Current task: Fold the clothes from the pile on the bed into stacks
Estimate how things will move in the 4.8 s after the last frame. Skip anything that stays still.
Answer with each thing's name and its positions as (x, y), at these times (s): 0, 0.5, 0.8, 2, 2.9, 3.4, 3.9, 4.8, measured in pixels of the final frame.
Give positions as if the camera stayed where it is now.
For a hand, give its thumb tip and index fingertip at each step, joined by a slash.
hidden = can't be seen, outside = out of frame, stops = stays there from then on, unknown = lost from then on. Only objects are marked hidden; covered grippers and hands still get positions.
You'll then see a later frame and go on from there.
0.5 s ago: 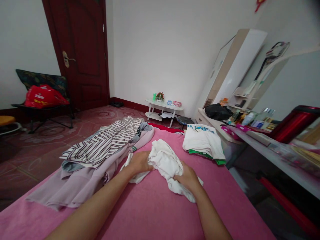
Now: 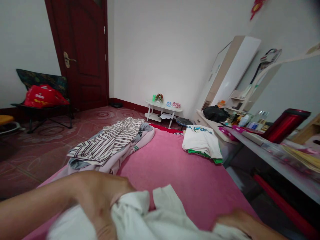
white long-sleeved shirt: (160, 220) (161, 162) (161, 163) (159, 160) (165, 163) (164, 177) (162, 186) (164, 184)
left hand: outside (148, 123)/(152, 114) (143, 181)/(151, 172) (125, 102)/(125, 98) (133, 180)/(145, 180) unknown

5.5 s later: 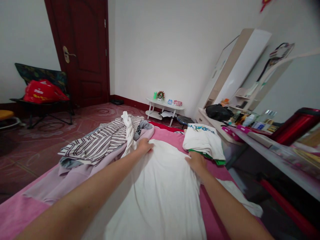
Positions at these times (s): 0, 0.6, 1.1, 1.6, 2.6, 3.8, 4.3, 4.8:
white long-sleeved shirt: (162, 193) (160, 181) (161, 185) (157, 192) (157, 186) (162, 178) (161, 179) (162, 184)
left hand: (153, 144)/(152, 144) (159, 147)/(160, 138) (158, 153)/(157, 146) (157, 157)/(155, 149) (127, 229)/(129, 229) (158, 136)/(159, 135) (164, 142)/(164, 132) (166, 145)/(166, 141)
right hand: (187, 156)/(189, 156) (181, 153)/(181, 147) (190, 158)/(186, 153) (174, 162)/(176, 154) (174, 233)/outside (172, 141)/(173, 143) (170, 142)/(173, 136) (167, 144)/(169, 140)

